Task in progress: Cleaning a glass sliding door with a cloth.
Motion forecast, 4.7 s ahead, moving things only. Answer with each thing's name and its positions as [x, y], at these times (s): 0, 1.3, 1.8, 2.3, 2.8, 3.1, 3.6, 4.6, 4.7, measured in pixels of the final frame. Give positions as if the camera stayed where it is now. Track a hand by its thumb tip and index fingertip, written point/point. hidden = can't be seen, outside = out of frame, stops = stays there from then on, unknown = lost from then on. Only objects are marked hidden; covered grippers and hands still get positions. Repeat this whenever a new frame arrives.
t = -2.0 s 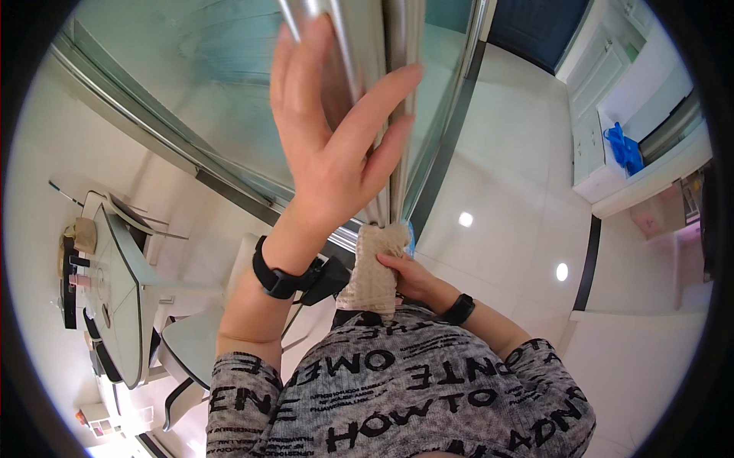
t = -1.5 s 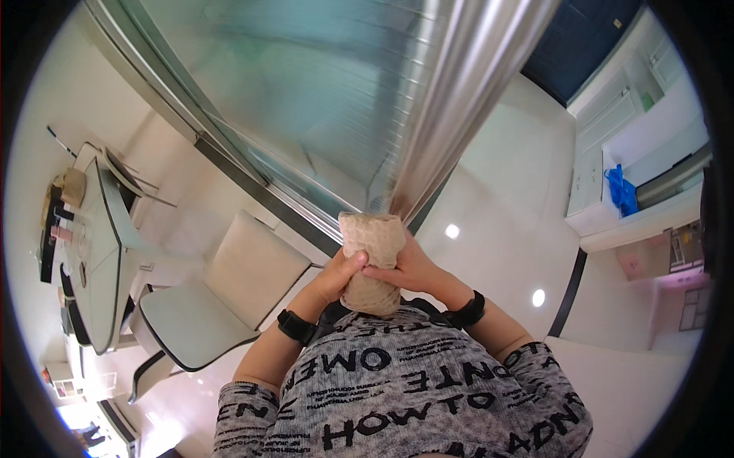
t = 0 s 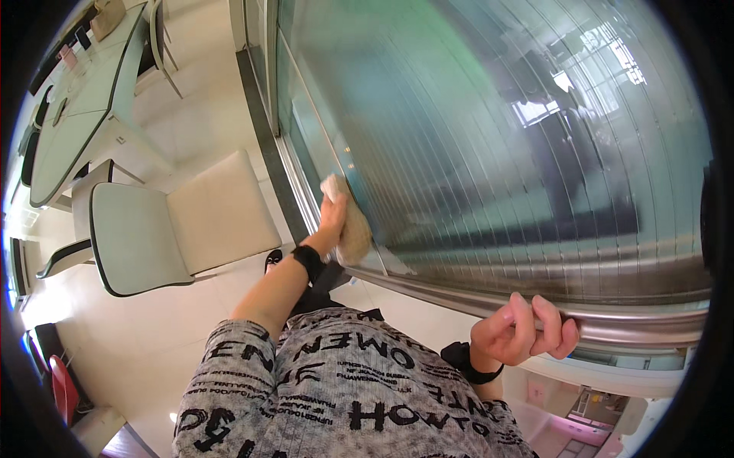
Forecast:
beige cleaning cloth: [349, 222] [299, 76] [317, 98] [352, 33] outside [410, 101] hidden hidden [694, 126]
left hand: [344, 195]/[341, 194] [303, 72]/[299, 70] [323, 96]/[320, 84] [350, 59]/[347, 35] outside [388, 111]/[399, 77] outside unknown
right hand: [515, 307]/[516, 295] [557, 304]/[581, 283] [559, 301]/[582, 283] [550, 308]/[568, 288] [548, 303]/[554, 283] [543, 303]/[551, 284] [533, 298]/[538, 281] [512, 298]/[514, 279] [512, 297]/[515, 279]

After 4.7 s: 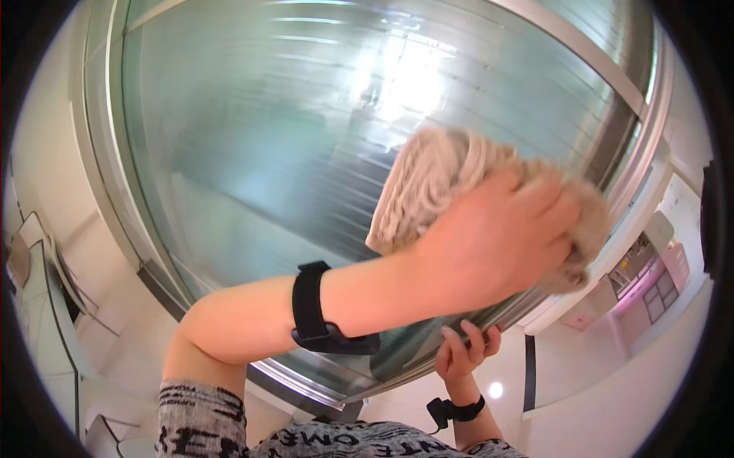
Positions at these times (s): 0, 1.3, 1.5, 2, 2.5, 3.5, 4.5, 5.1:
beige cleaning cloth: [470, 192] [261, 236] [262, 221] [184, 51] [135, 120] [203, 252] [191, 226] [395, 341]
left hand: [534, 254]/[540, 243] [264, 255]/[259, 245] [254, 247]/[257, 234] [177, 77]/[189, 59] [139, 139]/[134, 115] [206, 270]/[198, 252] [201, 244]/[195, 230] [389, 367]/[391, 355]
right hand: [453, 343]/[444, 336] [456, 342]/[453, 338] [460, 342]/[456, 338] [452, 338]/[452, 342] [455, 340]/[456, 345] [461, 342]/[463, 339] [464, 345]/[462, 343] [448, 355]/[440, 360]

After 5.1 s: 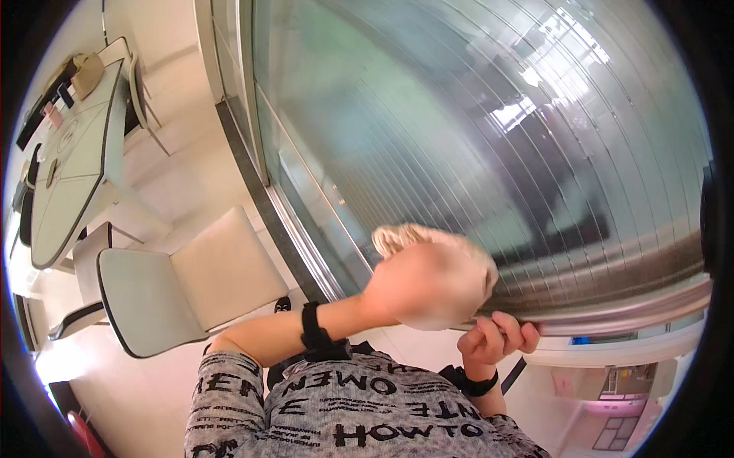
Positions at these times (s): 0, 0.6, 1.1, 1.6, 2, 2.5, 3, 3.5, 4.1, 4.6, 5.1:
beige cleaning cloth: [450, 273] [368, 303] [279, 119] [337, 200] [374, 275] [407, 237] [452, 277] hidden [405, 318] [455, 388] [508, 356]
left hand: [424, 296]/[437, 284] [355, 311]/[362, 304] [285, 130]/[283, 125] [343, 217]/[330, 198] [374, 282]/[374, 256] [400, 265]/[408, 242] [434, 302]/[461, 275] unknown
right hand: [490, 325]/[480, 325] [484, 321]/[476, 317] [492, 328]/[485, 325] [491, 325]/[483, 323] [475, 319]/[465, 316] [476, 315]/[469, 312] [465, 326]/[464, 321] [465, 347]/[467, 346] [462, 336]/[468, 330] [433, 388]/[432, 361] [499, 347]/[519, 340]

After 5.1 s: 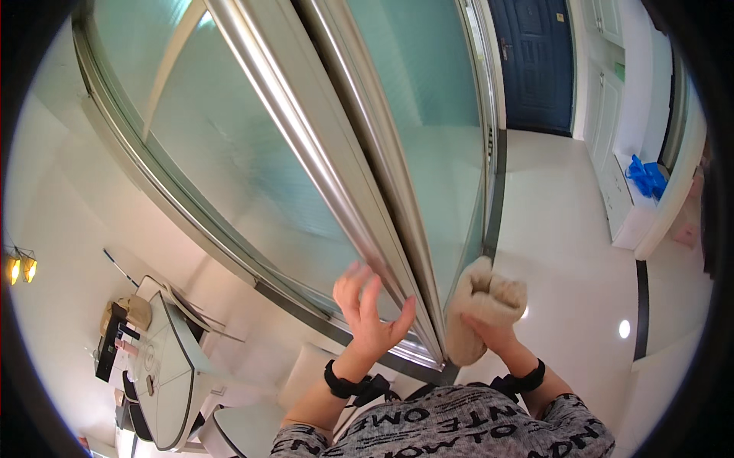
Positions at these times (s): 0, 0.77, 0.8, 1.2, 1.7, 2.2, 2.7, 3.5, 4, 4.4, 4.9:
beige cleaning cloth: [482, 307] [402, 123] [391, 99] outside [306, 4] [434, 270] [438, 260] [442, 336] [455, 348] [450, 332] [438, 338]
left hand: [406, 297]/[374, 274] [407, 283]/[380, 260] [408, 283]/[381, 260] [398, 283]/[370, 262] [403, 285]/[378, 258] [413, 278]/[386, 249] [399, 275]/[373, 241] [400, 271]/[364, 252] [411, 273]/[375, 253] [407, 272]/[371, 255] [414, 270]/[383, 248]
right hand: [468, 306]/[475, 289] [381, 141]/[390, 96] [374, 110]/[382, 63] outside outside [432, 284]/[438, 240] [424, 264]/[428, 229] [438, 337]/[443, 321] [451, 333]/[452, 333] [441, 327]/[442, 318] [427, 333]/[431, 321]

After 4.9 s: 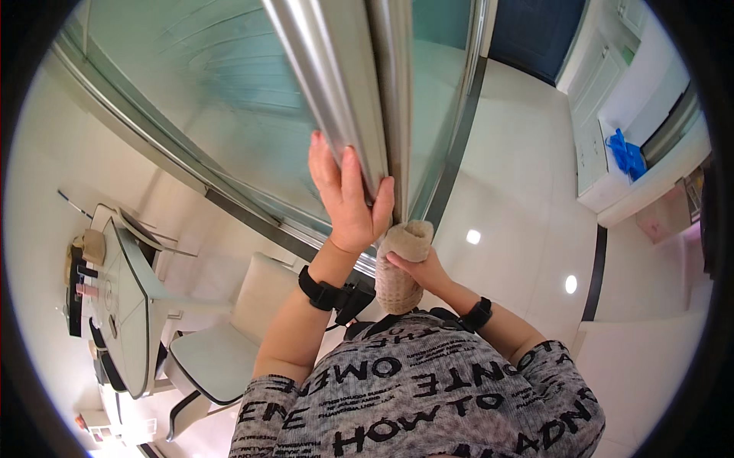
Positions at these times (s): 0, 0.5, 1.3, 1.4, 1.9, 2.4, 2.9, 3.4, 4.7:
beige cleaning cloth: [403, 262] [403, 273] [395, 269] [393, 270] [336, 248] [297, 214] [206, 170] [226, 181] [225, 163]
left hand: [387, 177]/[348, 142] [370, 289]/[365, 239] [390, 264]/[393, 263] [386, 259]/[389, 257] [340, 246]/[334, 239] [291, 207]/[296, 211] [206, 167]/[204, 166] [227, 181]/[221, 175] [231, 174]/[218, 157]
right hand: [390, 256]/[394, 240] [416, 271]/[395, 252] [388, 212]/[383, 190] [383, 212]/[380, 194] [389, 236]/[380, 226] [383, 179]/[470, 127] [409, 152]/[492, 108] [388, 156]/[455, 113] [426, 184]/[429, 146]

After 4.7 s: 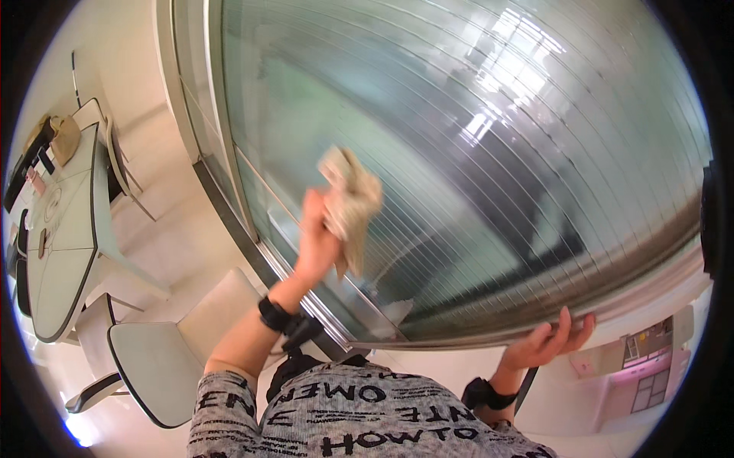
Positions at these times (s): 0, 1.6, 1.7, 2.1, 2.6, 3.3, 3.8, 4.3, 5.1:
beige cleaning cloth: [350, 204] [684, 132] [696, 148] [502, 304] [632, 14] [441, 309] [414, 369] [438, 405] [405, 447]
left hand: [347, 218]/[347, 194] [663, 178]/[672, 126] [681, 178]/[690, 132] [483, 323]/[504, 299] unknown
right hand: [552, 326]/[565, 308] [514, 331]/[522, 323] [513, 331]/[522, 325] [513, 333]/[517, 326] [514, 329]/[514, 326] [519, 333]/[517, 324] [488, 358]/[496, 351] [444, 396]/[421, 381] [400, 444]/[378, 447]

